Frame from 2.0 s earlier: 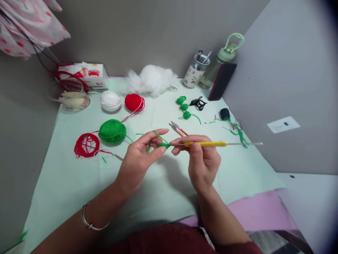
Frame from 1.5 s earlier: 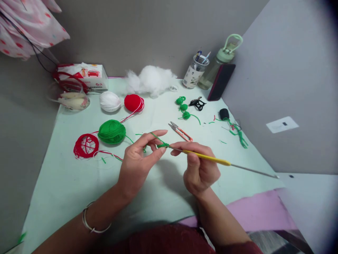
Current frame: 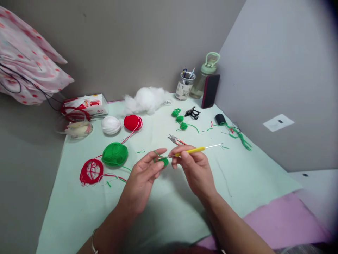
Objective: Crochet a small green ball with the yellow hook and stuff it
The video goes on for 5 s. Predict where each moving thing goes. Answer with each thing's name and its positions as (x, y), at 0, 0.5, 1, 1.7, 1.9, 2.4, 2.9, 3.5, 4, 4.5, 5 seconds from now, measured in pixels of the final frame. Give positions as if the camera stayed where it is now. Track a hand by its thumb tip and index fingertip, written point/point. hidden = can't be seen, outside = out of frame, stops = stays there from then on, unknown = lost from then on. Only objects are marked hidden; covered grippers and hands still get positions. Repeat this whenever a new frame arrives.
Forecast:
yellow crochet hook: (193, 151) (196, 177) (203, 239) (196, 236) (202, 238) (211, 238) (209, 229) (208, 231) (208, 235) (179, 179) (181, 156)
small green crochet piece: (164, 162) (201, 233) (187, 239) (184, 234) (187, 234) (192, 229) (190, 222) (192, 227) (188, 227) (145, 175) (156, 161)
green yarn ball: (115, 155) (115, 155) (110, 157) (142, 158) (152, 159) (158, 154) (154, 150) (135, 120) stops
coil of green yarn: hidden hidden hidden hidden hidden hidden hidden (187, 152) (176, 171) (164, 191) (164, 191)
left hand: (164, 158)/(164, 150) (198, 225)/(198, 220) (187, 230)/(187, 214) (187, 215)/(191, 221) (194, 221)/(194, 219) (195, 219)/(195, 216) (192, 212)/(192, 210) (195, 215)/(195, 212) (191, 214)/(191, 211) (145, 160)/(149, 165) (155, 152)/(156, 148)
right hand: (181, 151)/(172, 154) (155, 171)/(148, 168) (122, 161)/(110, 157) unknown

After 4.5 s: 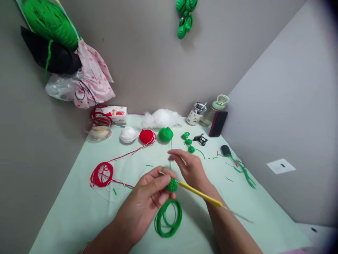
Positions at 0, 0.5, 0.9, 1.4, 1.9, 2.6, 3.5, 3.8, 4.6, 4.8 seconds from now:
yellow crochet hook: (202, 195) (197, 177) (199, 178) (202, 169) (209, 201) (194, 204) (212, 187) (213, 191) (195, 203) (207, 176)
small green crochet piece: (172, 186) (173, 177) (176, 181) (175, 177) (171, 177) (171, 176) (171, 177) (171, 178) (170, 176) (173, 177)
left hand: (175, 173)/(174, 178) (175, 168)/(173, 165) (179, 175)/(170, 157) (176, 175)/(172, 160) (175, 177)/(168, 160) (177, 175)/(171, 160) (173, 177)/(173, 163) stops
right hand: (172, 155)/(167, 150) (186, 174)/(177, 167) (184, 176)/(179, 171) (195, 167)/(187, 170) (186, 187)/(177, 183) (180, 184)/(175, 176) (193, 180)/(184, 178) (191, 185)/(183, 179) (183, 183)/(179, 176) (193, 174)/(185, 174)

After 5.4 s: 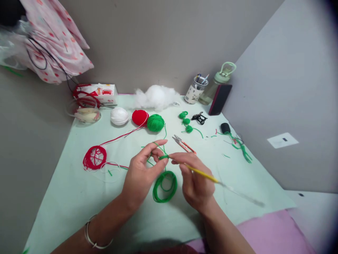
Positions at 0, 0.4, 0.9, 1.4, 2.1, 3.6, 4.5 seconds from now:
yellow crochet hook: (204, 175) (205, 156) (205, 154) (211, 166) (205, 162) (213, 160) (210, 162)
small green crochet piece: (164, 157) (167, 159) (167, 157) (166, 156) (174, 161) (164, 154) (166, 158)
left hand: (169, 157)/(167, 143) (168, 154)/(170, 142) (169, 153)/(169, 142) (167, 152)/(166, 139) (176, 158)/(167, 136) (168, 153)/(169, 143) (169, 157)/(168, 142)
right hand: (179, 163)/(169, 158) (188, 155)/(179, 155) (191, 151)/(181, 151) (191, 158)/(181, 155) (186, 156)/(177, 155) (188, 156)/(180, 153) (191, 160)/(181, 158)

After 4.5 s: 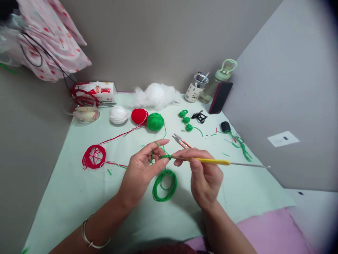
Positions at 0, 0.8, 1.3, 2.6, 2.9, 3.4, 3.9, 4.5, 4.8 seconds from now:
yellow crochet hook: (210, 161) (206, 159) (207, 156) (189, 179) (206, 156) (208, 164) (208, 174) (211, 165) (209, 157)
left hand: (169, 156)/(168, 141) (172, 155)/(169, 138) (169, 152)/(169, 140) (171, 155)/(169, 141) (169, 153)/(171, 142) (167, 153)/(165, 140) (169, 152)/(162, 134) stops
right hand: (191, 159)/(181, 157) (189, 154)/(178, 154) (189, 155)/(180, 153) (174, 162)/(168, 156) (188, 153)/(180, 151) (187, 160)/(178, 156) (185, 164)/(178, 158) (192, 158)/(184, 155) (196, 154)/(186, 153)

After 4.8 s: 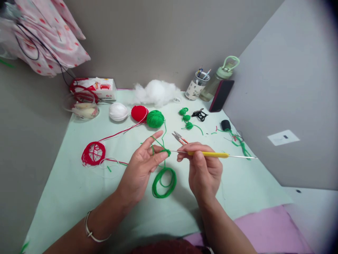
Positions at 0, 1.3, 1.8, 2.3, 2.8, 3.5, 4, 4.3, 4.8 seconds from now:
yellow crochet hook: (210, 154) (203, 148) (209, 153) (208, 174) (182, 183) (203, 146) (193, 183) (201, 159) (199, 154)
left hand: (170, 150)/(162, 131) (172, 152)/(165, 132) (171, 153)/(164, 132) (170, 152)/(168, 138) stops
right hand: (196, 151)/(186, 151) (193, 146)/(183, 149) (195, 152)/(184, 151) (183, 161)/(175, 156) (175, 161)/(168, 154) (193, 146)/(183, 149) (178, 163)/(171, 157) (182, 154)/(174, 152) (185, 150)/(177, 150)

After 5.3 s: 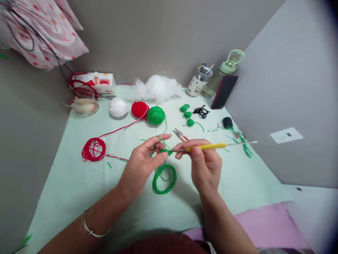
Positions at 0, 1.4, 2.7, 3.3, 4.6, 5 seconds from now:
yellow crochet hook: (207, 147) (203, 145) (202, 152) (201, 149) (193, 179) (204, 154)
small green crochet piece: (166, 152) (172, 152) (170, 151) (171, 153) (171, 157) (171, 151)
right hand: (193, 146)/(182, 147) (189, 144)/(181, 145) (186, 147)/(177, 146) (188, 145)/(179, 145) (180, 158)/(173, 153) (181, 151)/(173, 147)

